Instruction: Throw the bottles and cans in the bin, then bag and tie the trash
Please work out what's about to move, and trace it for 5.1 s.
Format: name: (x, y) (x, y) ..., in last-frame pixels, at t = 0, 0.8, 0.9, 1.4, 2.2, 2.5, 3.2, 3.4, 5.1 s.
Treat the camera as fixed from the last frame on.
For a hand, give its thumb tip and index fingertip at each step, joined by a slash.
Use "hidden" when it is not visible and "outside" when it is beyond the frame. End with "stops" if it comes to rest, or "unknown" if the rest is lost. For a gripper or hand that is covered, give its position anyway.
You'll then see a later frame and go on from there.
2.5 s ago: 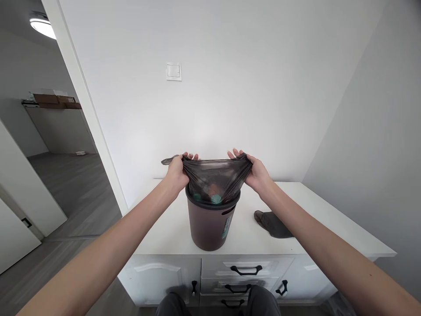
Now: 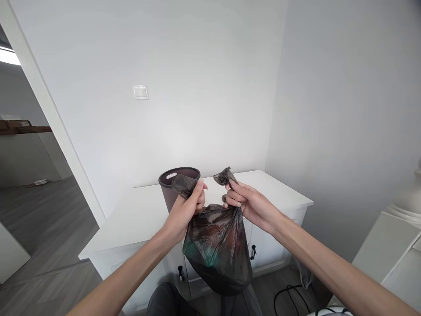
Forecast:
filled translucent black trash bag: (218, 248) (216, 268) (216, 256) (216, 251) (215, 243) (221, 234) (211, 237) (213, 233) (229, 175)
left hand: (206, 180)/(207, 194) (227, 222)/(233, 209) (223, 224)/(202, 186) (210, 227)/(213, 223) (210, 216)/(208, 227) (211, 207)/(222, 222) (199, 201)/(206, 209) (191, 204)/(194, 211) (161, 214)/(160, 220)
right hand: (232, 180)/(229, 189) (205, 214)/(201, 213) (212, 202)/(206, 202) (212, 201)/(207, 214) (226, 214)/(225, 211) (228, 206)/(225, 209) (235, 225)/(231, 227) (246, 237)/(246, 239) (220, 171)/(223, 174)

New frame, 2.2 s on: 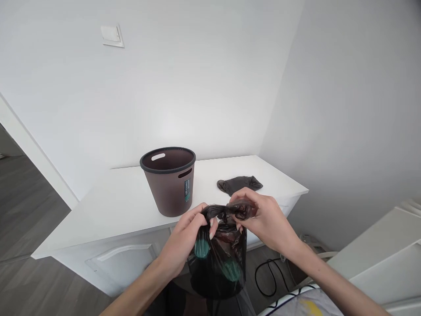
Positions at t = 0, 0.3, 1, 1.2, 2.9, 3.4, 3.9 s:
filled translucent black trash bag: (219, 256) (226, 242) (211, 244) (211, 234) (225, 160) (226, 165) (223, 164)
left hand: (213, 218)/(210, 236) (213, 205)/(227, 225) (194, 195)/(203, 204) (182, 197)/(186, 205) (142, 204)/(141, 211) stops
right hand: (233, 214)/(231, 209) (236, 203)/(233, 208) (243, 227)/(239, 230) (254, 240)/(252, 240) (215, 155)/(218, 158) (211, 169)/(212, 165) (219, 192)/(224, 186)

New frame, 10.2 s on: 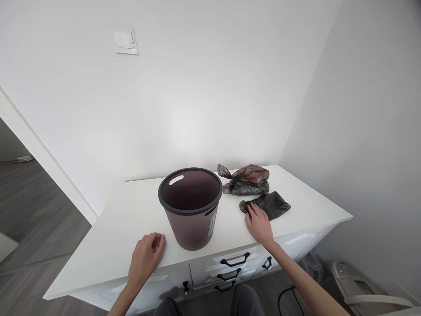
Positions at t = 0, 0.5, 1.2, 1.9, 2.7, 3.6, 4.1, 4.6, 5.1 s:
empty black trash bag: (268, 205) (268, 205) (268, 205) (268, 205) (259, 225) (230, 280) (228, 313) (194, 301) outside
left hand: (165, 237)/(161, 246) (164, 237)/(161, 246) (165, 237)/(161, 246) (163, 238)/(161, 247) (160, 242)/(160, 250) (192, 284)/(193, 261) (206, 296)/(203, 310) (165, 279)/(168, 284) (88, 297)/(108, 285)
right hand: (249, 215)/(248, 206) (248, 215)/(248, 206) (249, 215)/(248, 207) (249, 216)/(247, 208) (234, 247)/(236, 229) (236, 285)/(228, 263) (234, 270)/(224, 248) (236, 266)/(232, 238) (208, 281)/(182, 276)

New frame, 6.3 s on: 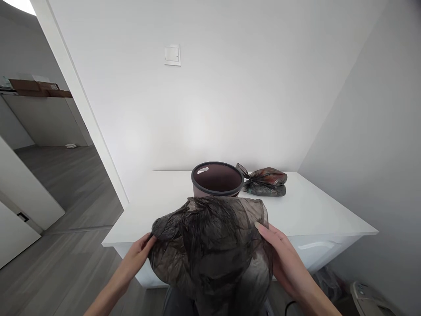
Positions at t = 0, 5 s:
empty black trash bag: (212, 255) (205, 168)
left hand: (162, 232)/(164, 236) (194, 158)/(188, 171)
right hand: (258, 223)/(243, 217) (211, 177)/(211, 169)

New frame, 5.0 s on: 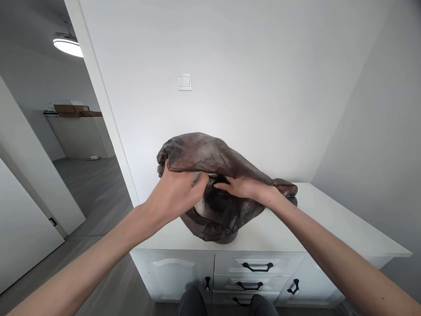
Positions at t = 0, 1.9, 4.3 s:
empty black trash bag: (214, 180) (225, 196) (317, 202)
purple-brown plastic waste bin: (220, 226) (220, 226) (311, 217)
left hand: (204, 172)/(199, 183) (196, 189)/(200, 185) (181, 228)/(181, 220)
right hand: (219, 187)/(219, 180) (254, 184)/(250, 190) (328, 205)/(331, 199)

